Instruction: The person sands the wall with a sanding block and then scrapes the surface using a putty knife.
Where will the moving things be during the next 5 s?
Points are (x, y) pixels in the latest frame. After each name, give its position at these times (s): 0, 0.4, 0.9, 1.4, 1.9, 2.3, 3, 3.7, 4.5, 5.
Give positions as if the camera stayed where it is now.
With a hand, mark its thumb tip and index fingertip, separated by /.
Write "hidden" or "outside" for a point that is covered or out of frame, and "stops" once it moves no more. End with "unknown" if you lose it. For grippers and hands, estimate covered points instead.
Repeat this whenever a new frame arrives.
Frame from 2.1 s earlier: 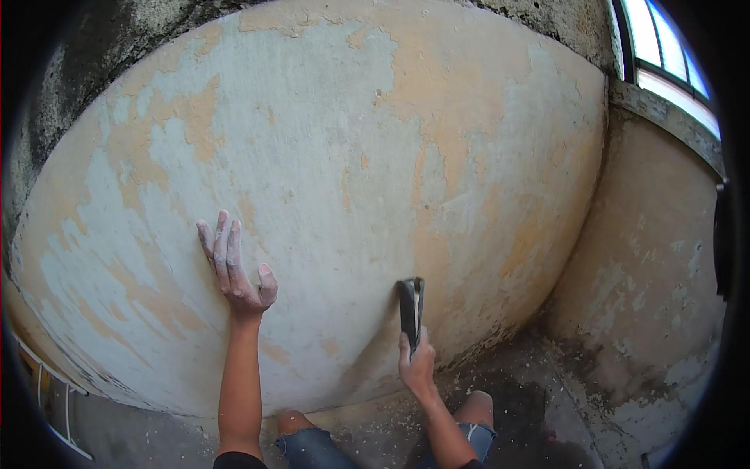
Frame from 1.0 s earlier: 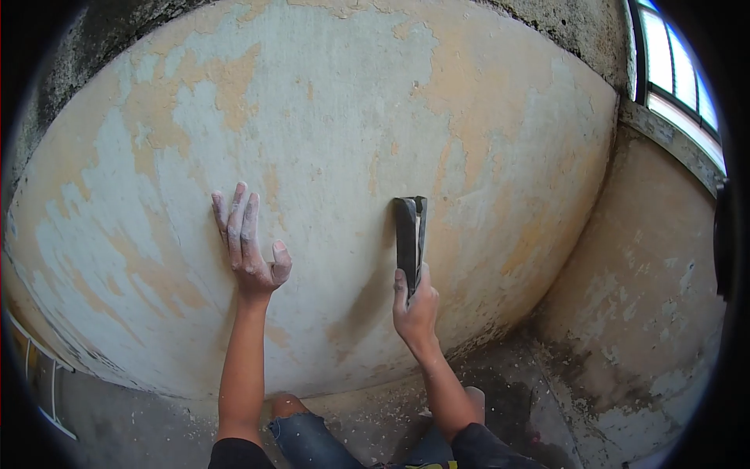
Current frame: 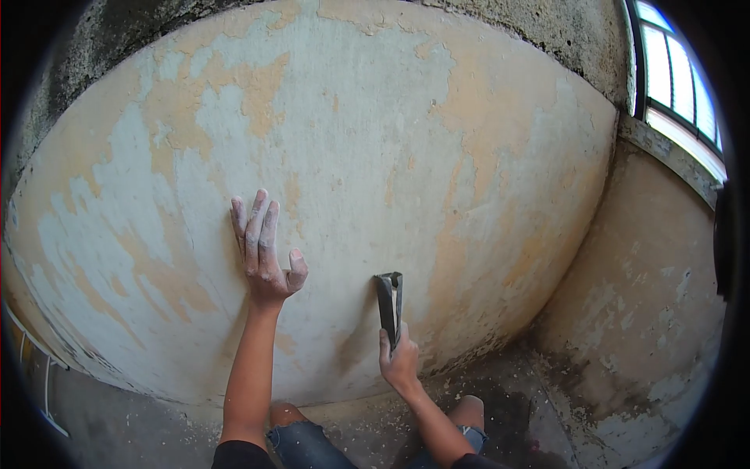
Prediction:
dark folded sandpaper block: (390, 308) (395, 290) (398, 286) (424, 232) (424, 179) (419, 201) (402, 246) (397, 277) (391, 262) (383, 283)
left hand: (291, 247)/(268, 202) (291, 245)/(268, 201) (287, 245)/(263, 202) (288, 247)/(269, 202) (285, 246)/(266, 202) (286, 245)/(267, 201) (288, 245)/(270, 201) (289, 246)/(270, 201) (389, 153)/(414, 97) (391, 154)/(421, 101)
right hand: (382, 330)/(392, 320) (386, 312)/(395, 310) (388, 303)/(396, 300) (406, 260)/(411, 256) (408, 221)/(415, 226) (405, 244)/(417, 241) (393, 281)/(404, 276) (385, 300)/(399, 288) (383, 300)/(397, 287) (374, 318)/(391, 298)

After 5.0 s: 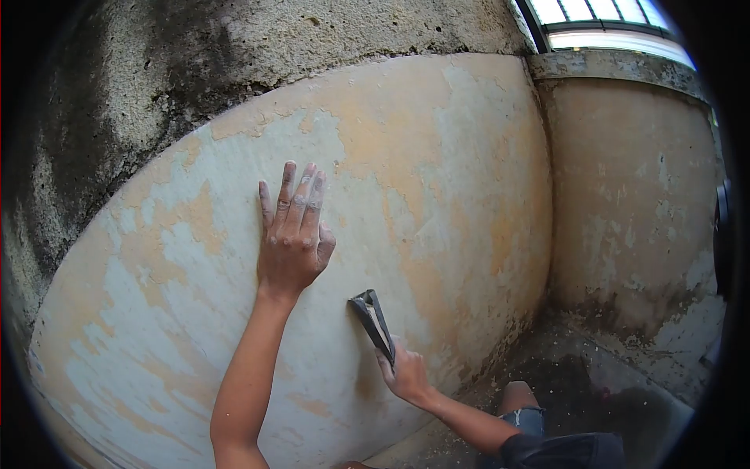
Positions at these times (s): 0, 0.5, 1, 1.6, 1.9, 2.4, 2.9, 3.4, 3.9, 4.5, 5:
dark folded sandpaper block: (374, 325) (359, 270) (371, 253) (393, 306) (381, 279) (387, 315) (386, 278) (373, 250) (384, 272) (402, 316) (386, 268)
right hand: (379, 357)/(386, 334) (361, 306)/(369, 296) (371, 288)/(377, 284) (395, 334)/(402, 317) (387, 317)/(395, 297) (392, 340)/(397, 317) (392, 314)/(399, 293) (385, 299)/(393, 274) (390, 311)/(397, 290) (405, 347)/(412, 328) (396, 309)/(402, 289)

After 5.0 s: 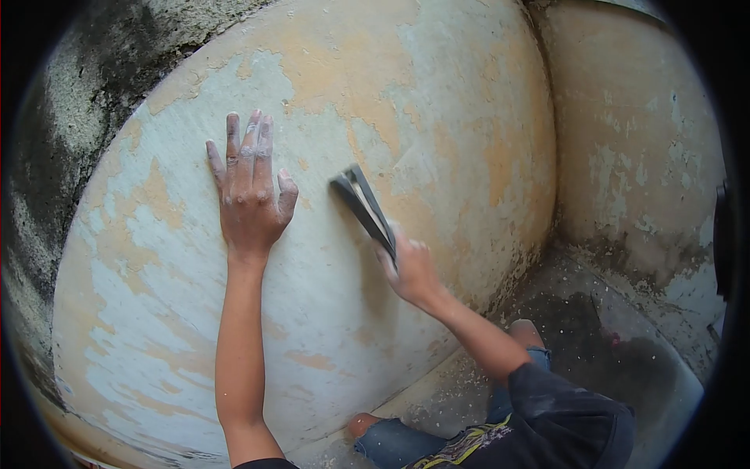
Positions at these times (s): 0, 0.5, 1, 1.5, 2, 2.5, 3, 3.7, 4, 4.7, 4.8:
dark folded sandpaper block: (366, 209) (334, 185) (335, 201) (383, 265) (378, 240) (360, 187) (382, 225) (370, 198) (400, 268) (383, 254) (366, 232)
left hand: (277, 176)/(265, 119) (275, 174)/(265, 120) (274, 174)/(260, 119) (272, 172)/(257, 119) (272, 171)/(258, 118) (274, 172)/(260, 118) (275, 173)/(262, 119) (273, 170)/(258, 115) (270, 169)/(257, 116) (267, 171)/(249, 118) (265, 173)/(248, 119)
right hand: (381, 253)/(387, 230) (353, 241)/(361, 212) (350, 242)/(357, 221) (388, 291)/(392, 269) (387, 279)/(393, 256) (377, 239)/(384, 213) (392, 266)/(398, 243) (387, 244)/(392, 218) (410, 299)/(414, 277) (391, 282)/(396, 262) (378, 267)/(384, 249)

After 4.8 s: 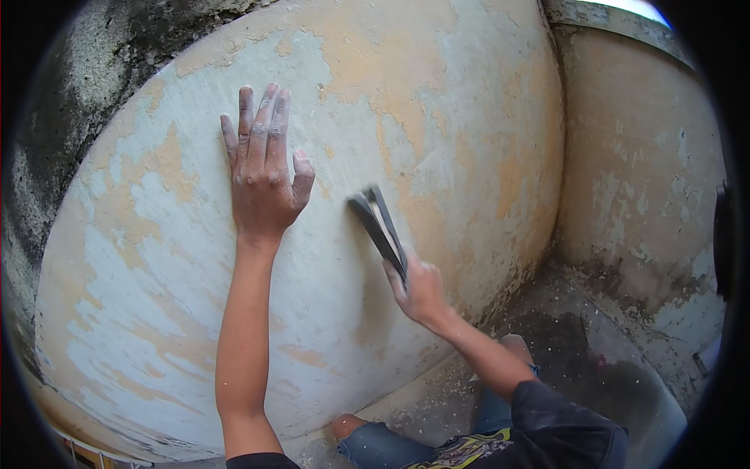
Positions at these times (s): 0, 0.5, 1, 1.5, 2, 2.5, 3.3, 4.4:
dark folded sandpaper block: (380, 230) (318, 87) (421, 313) (420, 318) (315, 376) (357, 335) (450, 338) (412, 308)
left hand: (293, 154)/(284, 96) (286, 154)/(269, 92) (352, 256)/(341, 209) (423, 374)/(418, 357) (393, 378)/(397, 369) (376, 392)/(375, 383) (370, 336)/(356, 324) (317, 360)/(303, 350)
right hand: (389, 266)/(396, 249) (337, 146)/(353, 141) (430, 340)/(430, 325) (421, 337)/(416, 320) (339, 386)/(329, 372) (369, 357)/(360, 357) (475, 365)/(428, 361) (411, 334)/(406, 323)

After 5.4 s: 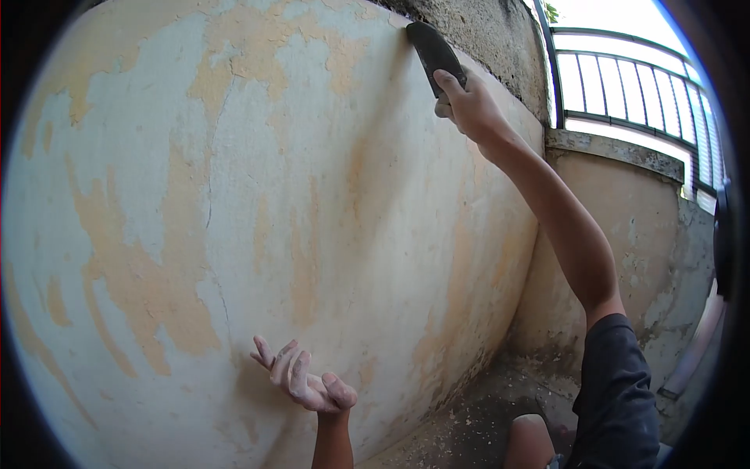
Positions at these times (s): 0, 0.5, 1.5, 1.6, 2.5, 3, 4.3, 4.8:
dark folded sandpaper block: (437, 59) (447, 101) (434, 103) (430, 60) (413, 83) (414, 30) (410, 40) (429, 58)
left hand: (329, 375)/(301, 352) (328, 384)/(302, 368) (375, 346)/(333, 304) (395, 341)/(360, 293) (398, 324)/(360, 274) (387, 328)/(348, 278) (379, 150)/(394, 90) (371, 115)/(380, 58)
right hand: (435, 80)/(438, 89) (445, 116)/(448, 119) (435, 128)/(435, 131) (426, 83)/(431, 88) (415, 105)/(418, 106) (406, 62)/(414, 65) (406, 69)/(411, 76) (429, 89)/(433, 94)

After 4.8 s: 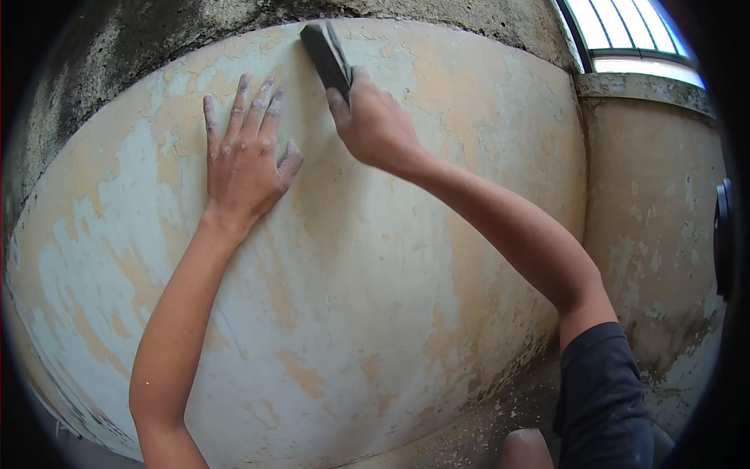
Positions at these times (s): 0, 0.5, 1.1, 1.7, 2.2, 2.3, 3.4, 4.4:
dark folded sandpaper block: (329, 61) (358, 74) (397, 107) (398, 96) (404, 127) (390, 73) (398, 180) (365, 154)
left hand: (286, 145)/(276, 90) (290, 143)/(283, 89) (319, 131)/(316, 79) (335, 125)/(332, 75) (325, 121)/(316, 71) (327, 119)/(319, 69) (324, 126)/(313, 71) (249, 139)/(233, 95)
right hand: (336, 94)/(356, 91) (364, 105)/(381, 98) (401, 131)/(416, 122) (403, 133)/(418, 126) (410, 162)/(421, 150) (395, 106)/(408, 102) (406, 220)/(421, 182) (396, 191)/(408, 160)

